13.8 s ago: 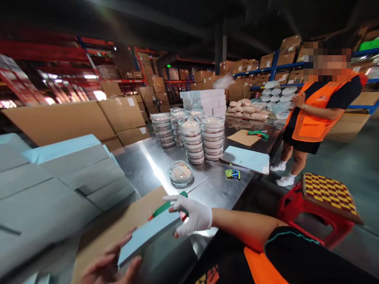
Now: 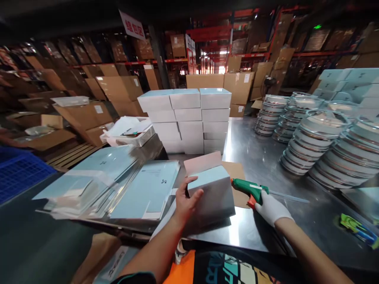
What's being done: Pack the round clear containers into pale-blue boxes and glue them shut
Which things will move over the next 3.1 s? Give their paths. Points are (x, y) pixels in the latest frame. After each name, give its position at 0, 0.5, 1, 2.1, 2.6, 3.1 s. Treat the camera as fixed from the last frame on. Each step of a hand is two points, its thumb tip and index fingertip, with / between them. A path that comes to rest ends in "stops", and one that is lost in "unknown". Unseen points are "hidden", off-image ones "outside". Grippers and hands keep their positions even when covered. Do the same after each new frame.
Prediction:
green hot glue gun: (251, 190) (264, 184) (272, 207) (273, 185) (261, 210) (261, 210)
pale-blue box: (210, 196) (218, 197) (235, 203) (229, 200) stops
left hand: (202, 189)/(197, 180) (205, 183)/(203, 178) (233, 194)/(226, 183) (222, 188)/(216, 180) (221, 191)/(216, 181) (220, 199)/(210, 185)
right hand: (255, 201)/(257, 199) (267, 202)/(271, 195) (258, 211)/(260, 216) (261, 187)/(258, 192) unknown

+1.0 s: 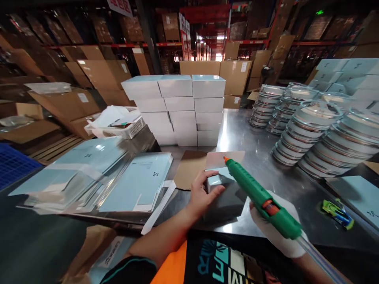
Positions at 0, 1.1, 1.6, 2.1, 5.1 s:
green hot glue gun: (261, 197) (263, 176) (260, 210) stops
pale-blue box: (225, 193) (220, 191) (221, 190) (220, 190) (139, 64)
left hand: (224, 185)/(218, 175) (213, 180)/(208, 172) (212, 182)/(208, 172) (211, 190)/(202, 177) unknown
right hand: (248, 201)/(250, 205) (252, 178)/(249, 182) unknown

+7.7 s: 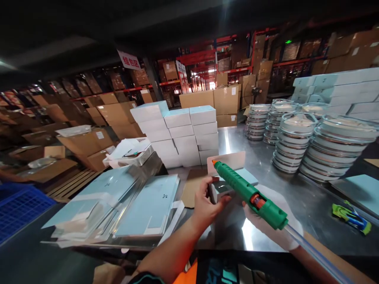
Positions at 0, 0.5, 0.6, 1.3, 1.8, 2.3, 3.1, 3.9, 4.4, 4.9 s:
pale-blue box: (231, 193) (226, 200) (225, 200) (230, 203) (232, 204) (230, 200) (223, 186) (220, 179) (240, 210) (245, 207)
round clear container: (298, 122) (298, 122) (298, 122) (298, 122) (298, 122) (298, 122) (299, 125) (275, 151) (255, 183) (242, 195)
left hand: (229, 195)/(217, 181) (220, 190)/(210, 179) (220, 191)/(210, 179) (216, 189)/(212, 180) (221, 195)/(211, 180) (224, 194)/(227, 187) unknown

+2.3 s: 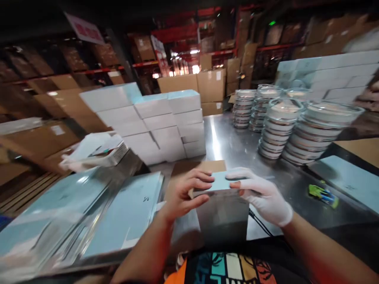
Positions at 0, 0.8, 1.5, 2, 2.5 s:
pale-blue box: (220, 204) (212, 181) (208, 172) (230, 202) (235, 201)
round clear container: (285, 108) (289, 109) (270, 140) (249, 181) (232, 189)
right hand: (240, 191)/(230, 187) (282, 116)/(288, 107) (286, 120)/(280, 123) (249, 159)/(247, 162) (257, 205)/(257, 178)

